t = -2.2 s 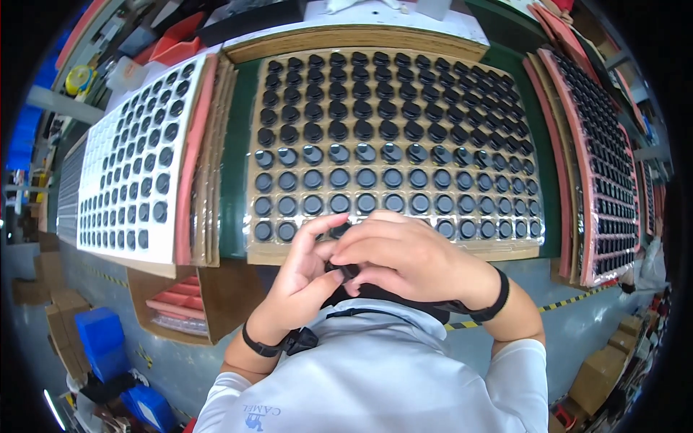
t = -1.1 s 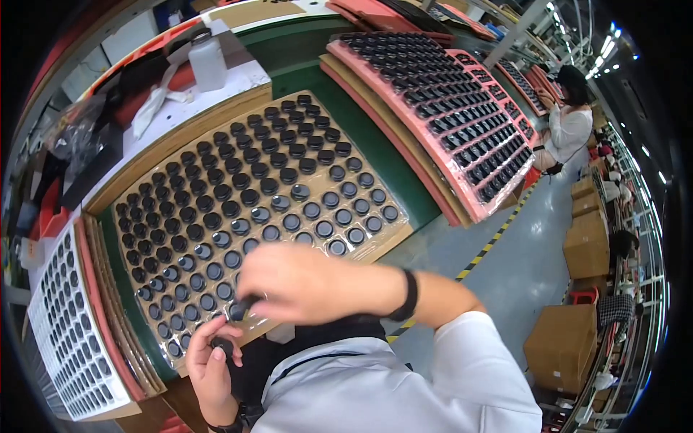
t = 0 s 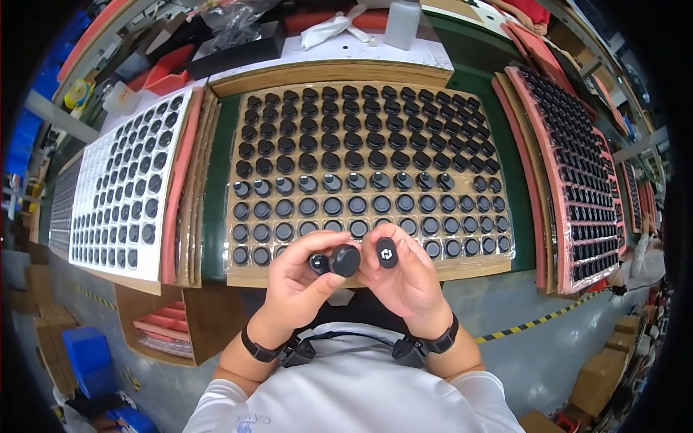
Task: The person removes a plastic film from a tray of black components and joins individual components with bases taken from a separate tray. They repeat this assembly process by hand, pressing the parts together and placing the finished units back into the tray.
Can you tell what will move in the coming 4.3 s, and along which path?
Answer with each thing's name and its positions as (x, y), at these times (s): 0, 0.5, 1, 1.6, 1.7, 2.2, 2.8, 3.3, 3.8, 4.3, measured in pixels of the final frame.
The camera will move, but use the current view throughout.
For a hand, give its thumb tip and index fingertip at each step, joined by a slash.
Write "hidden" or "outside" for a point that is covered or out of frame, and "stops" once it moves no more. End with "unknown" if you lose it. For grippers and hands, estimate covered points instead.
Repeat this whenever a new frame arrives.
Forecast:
round black component: (344, 260) (347, 269) (344, 275) (328, 299) (327, 314) (315, 304) (318, 278) (326, 288) (335, 298) (331, 283)
stack of black oval bases: (318, 263) (321, 277) (321, 284) (316, 300) (314, 313) (307, 313) hidden hidden (331, 308) (320, 297)
black oval base with logo: (387, 252) (361, 265) (381, 271) (384, 264) (385, 266) (381, 268) (375, 275) (362, 283) (363, 277) (396, 260)
left hand: (346, 278)/(345, 242) (353, 287)/(345, 252) (355, 296)/(344, 259) (349, 316)/(340, 279) (346, 329)/(340, 291) (335, 331)/(331, 288) (327, 293)/(348, 299) (358, 300)/(375, 300) (361, 306)/(378, 296) (353, 306)/(357, 260)
right hand: (408, 240)/(373, 238) (377, 284)/(372, 249) (378, 268)/(363, 247) (404, 253)/(375, 246) (408, 252)/(375, 245) (411, 259)/(375, 248) (402, 278)/(376, 255) (379, 290)/(355, 269) (384, 274)/(357, 259) (424, 249)/(388, 237)

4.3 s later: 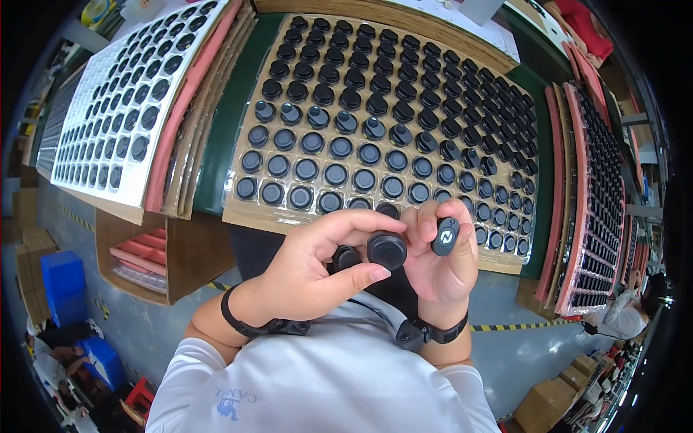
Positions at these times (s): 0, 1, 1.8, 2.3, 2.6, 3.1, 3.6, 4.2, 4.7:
round black component: (387, 250) (380, 258) (376, 260) (372, 262) (372, 253) (474, 178) (505, 171) stops
round black component: (515, 180) (515, 180) (515, 180) (515, 180) (515, 180) (515, 180) (515, 180) (515, 180) (484, 186)
stack of black oval bases: (345, 259) (348, 261) (345, 265) (340, 265) (338, 253) (345, 225) (342, 227) (374, 238) (338, 225)
black oval base with logo: (445, 236) (392, 255) (391, 252) (388, 263) (387, 253) (479, 175) (507, 169) hidden hidden
left hand: (382, 277)/(399, 224) (386, 290)/(368, 241) (379, 285)/(367, 244) (378, 293)/(364, 244) (373, 297)/(358, 235) (346, 249)/(360, 213) (345, 243)/(353, 204) (369, 254)/(386, 200) (345, 238)/(365, 208)
right hand: (478, 233)/(443, 207) (401, 254)/(395, 229) (409, 246)/(397, 230) (434, 254)/(402, 226) (379, 268)/(387, 233) (484, 187)/(490, 172) (510, 177)/(516, 166) (390, 254)/(387, 228) (486, 201)/(490, 181)

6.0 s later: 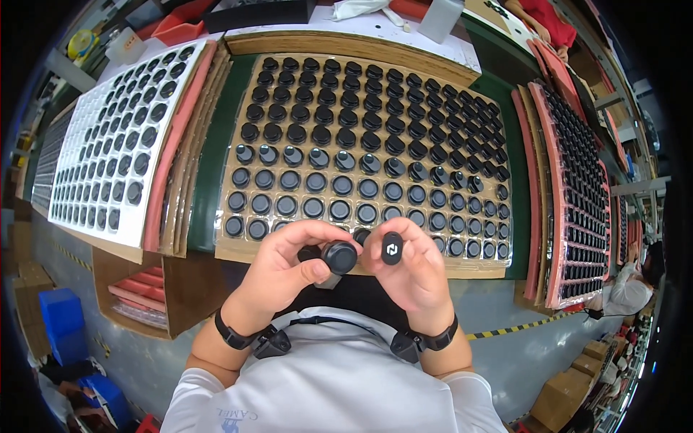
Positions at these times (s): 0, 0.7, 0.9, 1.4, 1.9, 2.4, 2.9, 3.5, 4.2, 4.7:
round black component: (340, 257) (344, 270) (341, 271) (336, 267) (332, 261) (414, 213) (491, 188) (484, 185) stops
round black component: (502, 192) (502, 192) (502, 192) (502, 192) (502, 192) (502, 192) (502, 192) (502, 192) (504, 192) (482, 204)
stack of black oval bases: (310, 254) (310, 272) (309, 278) (306, 277) (302, 274) (315, 246) (326, 250) (343, 257) (313, 252) (308, 253)
black oval base with logo: (392, 248) (364, 265) (364, 264) (377, 263) (358, 261) (423, 211) (493, 186) hidden hidden hidden
left hand: (329, 269)/(344, 238) (350, 282)/(348, 247) (352, 288)/(345, 250) (349, 282)/(347, 250) (347, 287)/(338, 243) (334, 262)/(332, 230) (332, 262)/(327, 231) (346, 270)/(342, 207) (310, 257)/(336, 248) (319, 255)/(337, 250)
right hand: (414, 248)/(383, 229) (365, 271)/(362, 241) (382, 259)/(367, 237) (362, 275)/(361, 239) (358, 278)/(363, 234) (429, 223)/(431, 205) (498, 191)/(502, 180) (387, 260)/(384, 237) (508, 199)/(512, 191) (494, 215)/(497, 203)

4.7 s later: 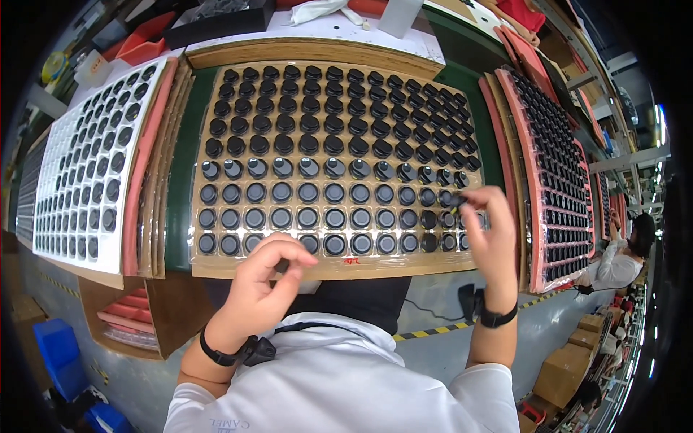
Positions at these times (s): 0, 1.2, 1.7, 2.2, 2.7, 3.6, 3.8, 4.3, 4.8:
round black component: (456, 199) (309, 278) (316, 289) (310, 293) (304, 288) (485, 184) (482, 181) (481, 182) hidden
stack of black oval bases: (281, 264) (289, 276) (289, 279) (289, 281) (289, 284) (280, 266) (280, 265) (280, 263) (265, 262)
black oval base with logo: hidden (338, 273) (355, 280) (355, 282) (339, 285) (486, 182) (483, 178) hidden hidden
left hand: (293, 265)/(309, 259) (332, 296)/(320, 254) (339, 307)/(330, 266) (337, 311)/(328, 268) (331, 306)/(321, 264) (301, 275)/(308, 246) (300, 274)/(309, 245) (273, 257)/(300, 239) (230, 242)/(276, 216)
right hand: (468, 209)/(471, 196) (357, 281)/(355, 252) (354, 275)/(346, 255) (351, 278)/(341, 251) (342, 305)/(343, 256) (490, 188)/(492, 180) (488, 183)/(490, 178) (489, 185)/(493, 176) (285, 267)/(267, 250)

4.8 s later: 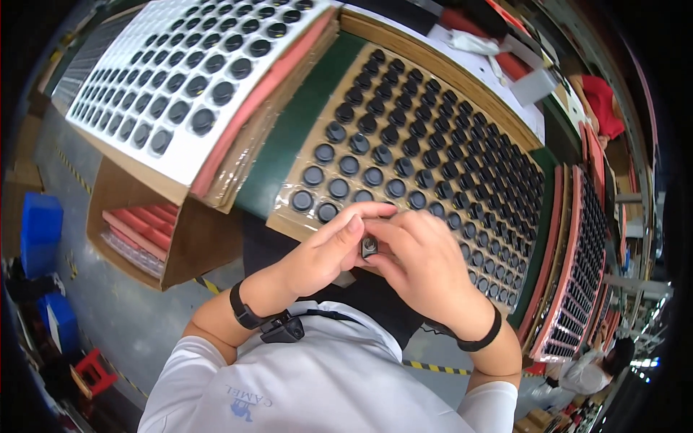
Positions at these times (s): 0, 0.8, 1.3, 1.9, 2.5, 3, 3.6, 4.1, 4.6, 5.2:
round black component: (324, 153) (322, 154) (323, 154) (334, 229) (341, 234) (365, 252) (361, 254) (363, 251) (355, 241) (335, 167)
black oval base with logo: hidden hidden hidden (354, 219) (395, 231) (382, 245) (394, 249) (379, 250) (371, 239) (341, 162)
left hand: (353, 215)/(389, 209) (243, 223)/(281, 207) (268, 233)/(286, 222) (333, 251)/(326, 211) (341, 258)/(349, 213) (365, 269)/(365, 231) (365, 273)/(364, 234) (366, 271)/(365, 231) (352, 264)/(350, 219) (299, 233)/(292, 192)
right hand: (381, 258)/(379, 238) (340, 152)/(332, 145) (334, 154)/(327, 142) (352, 229)/(353, 201) (419, 228)/(396, 211) (383, 247)/(390, 221) (411, 238)/(399, 222) (395, 255)/(389, 223) (361, 258)/(379, 220) (348, 172)/(349, 152)

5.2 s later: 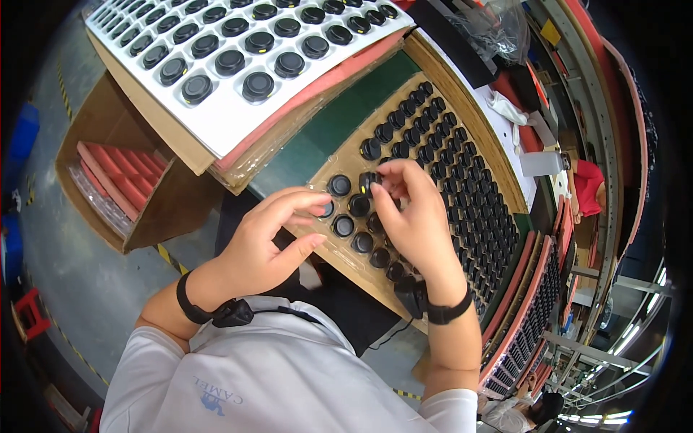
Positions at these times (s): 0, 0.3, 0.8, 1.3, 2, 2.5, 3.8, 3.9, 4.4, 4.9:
round black component: (370, 184) (363, 166) (361, 170) stops
stack of black oval bases: hidden hidden hidden hidden hidden (632, 172) (602, 283) (542, 304) (397, 313) (393, 308)
left hand: (321, 241)/(329, 198) (308, 227)/(320, 201) (303, 197)/(316, 178) (303, 177)/(312, 158) (313, 190)/(315, 160) (311, 196)/(315, 166) (317, 198)/(326, 175) (316, 196)/(325, 174) (385, 325)/(399, 294) (386, 322)/(406, 293)
right hand: (378, 192)/(386, 174) (368, 165)/(380, 150) (351, 169)/(367, 158) (521, 173)/(533, 162) (646, 195)/(646, 195) (630, 172)/(629, 165) (610, 283)/(602, 261) (547, 300)/(541, 276) (369, 322)/(403, 280) (400, 310)/(380, 286)

